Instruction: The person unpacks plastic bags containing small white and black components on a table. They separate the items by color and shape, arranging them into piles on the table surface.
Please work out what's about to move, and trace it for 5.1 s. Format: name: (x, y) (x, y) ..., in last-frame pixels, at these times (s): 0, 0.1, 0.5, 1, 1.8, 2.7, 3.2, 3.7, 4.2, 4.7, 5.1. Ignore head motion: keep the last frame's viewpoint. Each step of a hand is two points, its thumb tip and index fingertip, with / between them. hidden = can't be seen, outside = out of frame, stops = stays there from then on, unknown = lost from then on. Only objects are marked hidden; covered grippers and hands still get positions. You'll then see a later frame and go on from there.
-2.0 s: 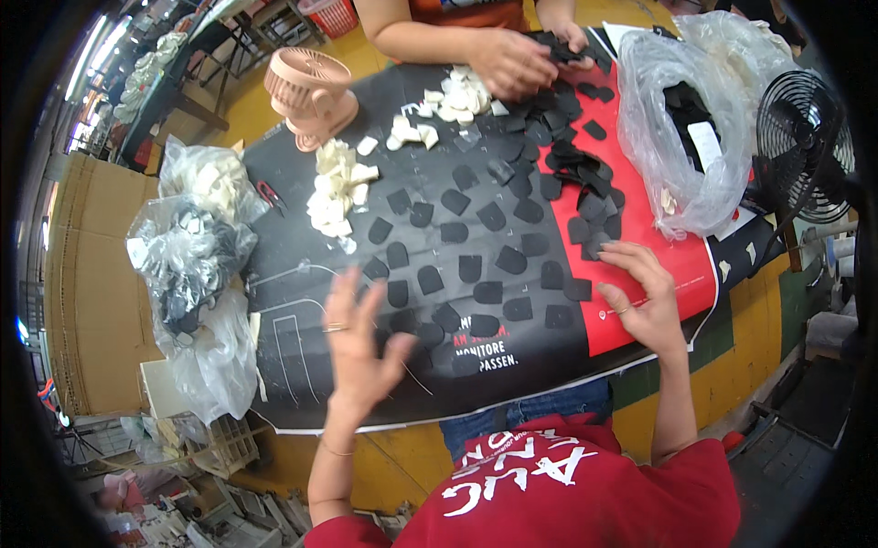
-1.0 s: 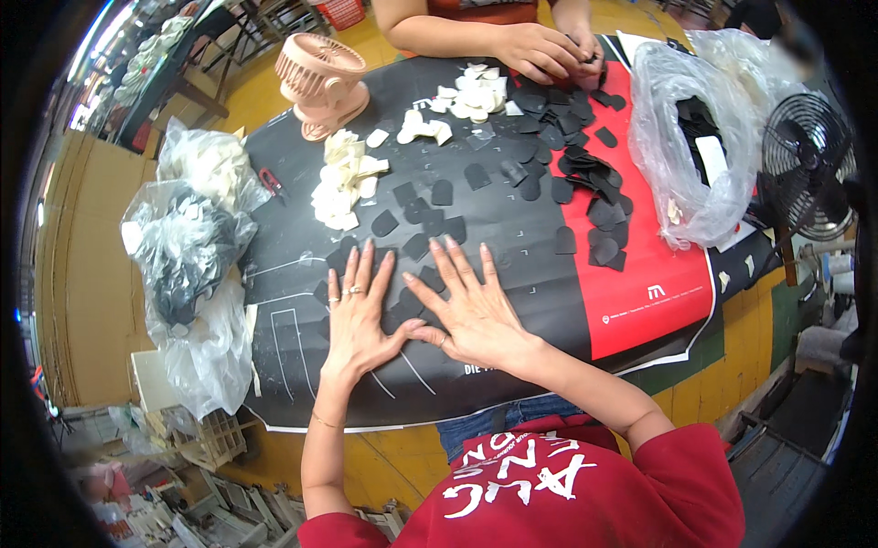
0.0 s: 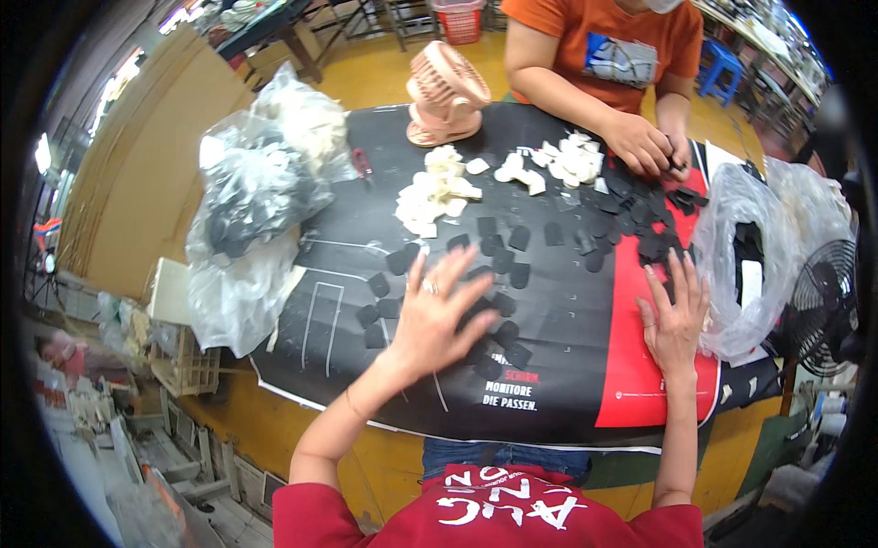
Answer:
small stack of white tabs: hidden hidden hidden (391, 179) (629, 338) (616, 341) (599, 371) (588, 374) (589, 374) (595, 380) (607, 376)
left hand: (483, 314)/(482, 275) (462, 252)/(439, 207) (440, 225)/(403, 175) (397, 180)/(386, 175) (646, 340)/(638, 301) (601, 360)/(608, 345) (580, 373)/(584, 364) (569, 391)/(573, 378) (571, 387)/(576, 374) (577, 386)/(581, 377) (628, 345)/(636, 330)
right hand: (644, 297)/(652, 272) (631, 291)/(637, 266) (643, 282)/(650, 269) (645, 280)/(651, 273) (681, 341)/(688, 335) (643, 374)/(656, 362) (594, 392)/(598, 384) (584, 393)/(589, 387) (583, 392)/(587, 388) (593, 394)/(596, 389) (645, 382)/(660, 372)

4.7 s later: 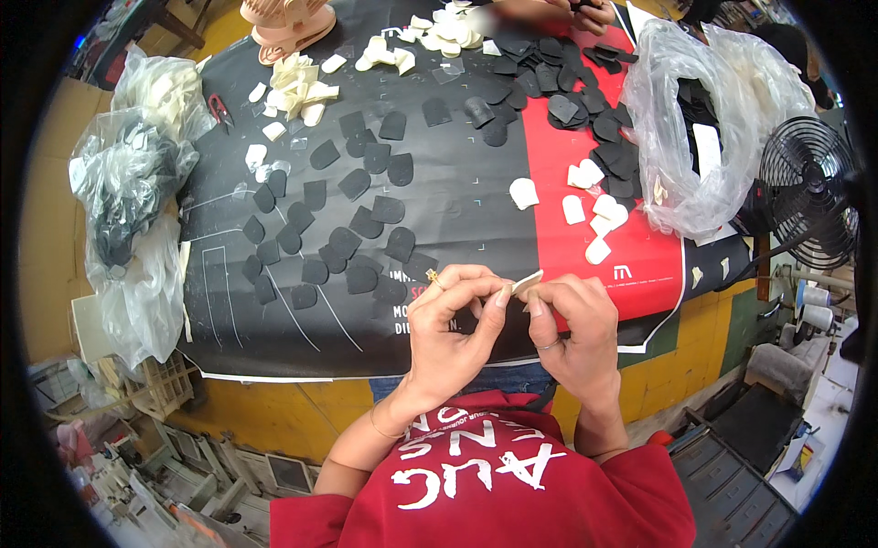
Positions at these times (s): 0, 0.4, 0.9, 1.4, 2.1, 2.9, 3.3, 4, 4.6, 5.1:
small stack of white tabs: (527, 282) (543, 275) (560, 266) (553, 250) (493, 263) (490, 267) (478, 263) (435, 252) (479, 262) (484, 264)
left hand: (505, 294)/(507, 281) (562, 232)/(568, 212) (557, 286)/(558, 261) (548, 279)/(554, 255) (478, 282)/(478, 267) (473, 288)/(478, 269) (470, 289)/(469, 270) (424, 277)/(426, 261) (464, 288)/(468, 267) (469, 286)/(472, 269)
right hand: (527, 301)/(530, 294) (595, 274)/(611, 259) (579, 276)/(582, 271) (591, 275)/(598, 265) (494, 292)/(499, 280) (493, 289)/(497, 279) (490, 294)/(494, 280) (500, 241)/(520, 243) (482, 291)/(483, 280) (489, 290)/(490, 282)

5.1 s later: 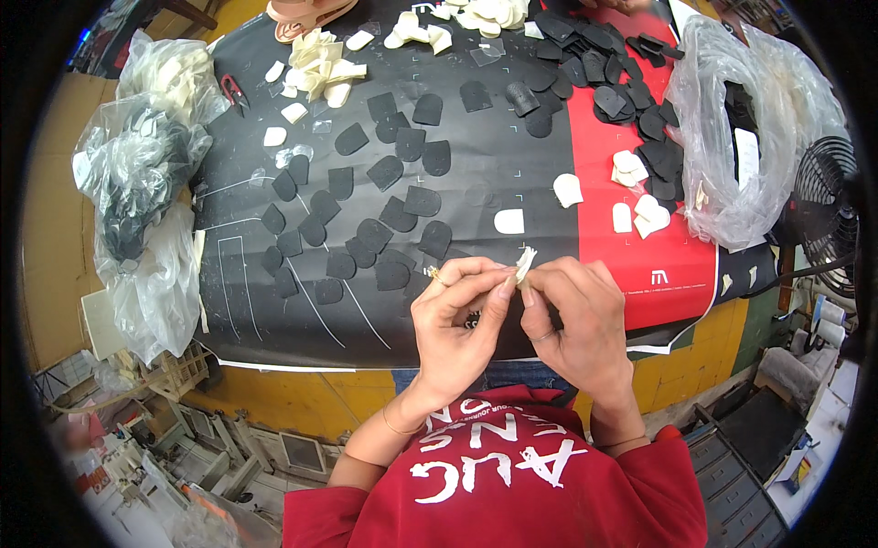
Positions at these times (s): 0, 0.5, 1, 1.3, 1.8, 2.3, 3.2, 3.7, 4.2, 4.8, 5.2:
small stack of white tabs: (524, 264) (514, 256) (525, 262) (484, 248) (530, 264) (529, 263) (533, 263) (538, 268) (535, 263) (538, 271) (531, 261)
white rounded tab: hidden hidden hidden (580, 241) (596, 213) stops
white rounded tab: hidden hidden hidden hidden hidden hidden hidden hidden hidden (540, 276) (631, 253)
left hand: (507, 286)/(511, 268) (496, 278)/(498, 263) (511, 288)/(515, 273) (474, 272)/(474, 257) (519, 291)/(519, 275) (515, 286)/(515, 271) (519, 287)/(521, 272) (522, 288)/(523, 271) (523, 291)/(527, 274) (519, 286)/(519, 271) (514, 282)/(518, 267)
right hand: (528, 292)/(530, 284) (558, 278)/(566, 275) (535, 293)/(540, 284) (570, 269)/(585, 265) (538, 294)/(543, 282) (539, 294)/(543, 281) (539, 294)/(544, 283) (546, 296)/(548, 284) (542, 295)/(546, 282) (555, 292)/(557, 285) (600, 285)/(619, 294)

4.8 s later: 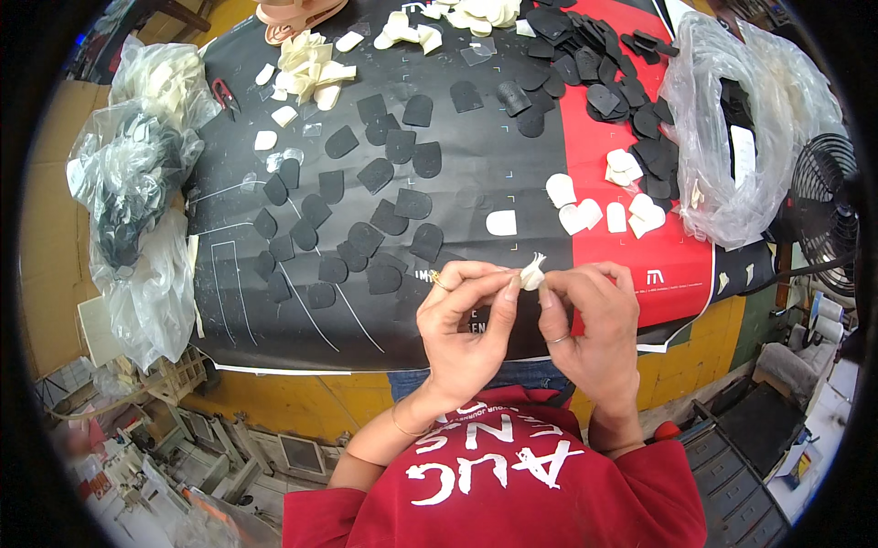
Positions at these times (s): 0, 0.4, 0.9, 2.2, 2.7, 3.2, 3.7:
small stack of white tabs: (531, 273) (524, 263) (541, 270) (531, 258) (467, 218) (502, 224) (501, 227)
white rounded tab: (534, 278) (626, 254) stops
white rounded tab: hidden hidden hidden hidden (566, 215) (551, 138) (551, 138)
left hand: (512, 288)/(512, 273) (507, 284)/(511, 269) (527, 297)/(533, 281) (518, 281)/(519, 263) (452, 242)/(455, 228) (498, 254)/(497, 235) (493, 248)/(492, 235)
right hand: (548, 293)/(551, 286) (594, 286)/(614, 294) (545, 304)/(549, 291) (537, 286)/(540, 276) (569, 221)/(579, 221) (516, 253)/(520, 235) (519, 252)/(520, 234)

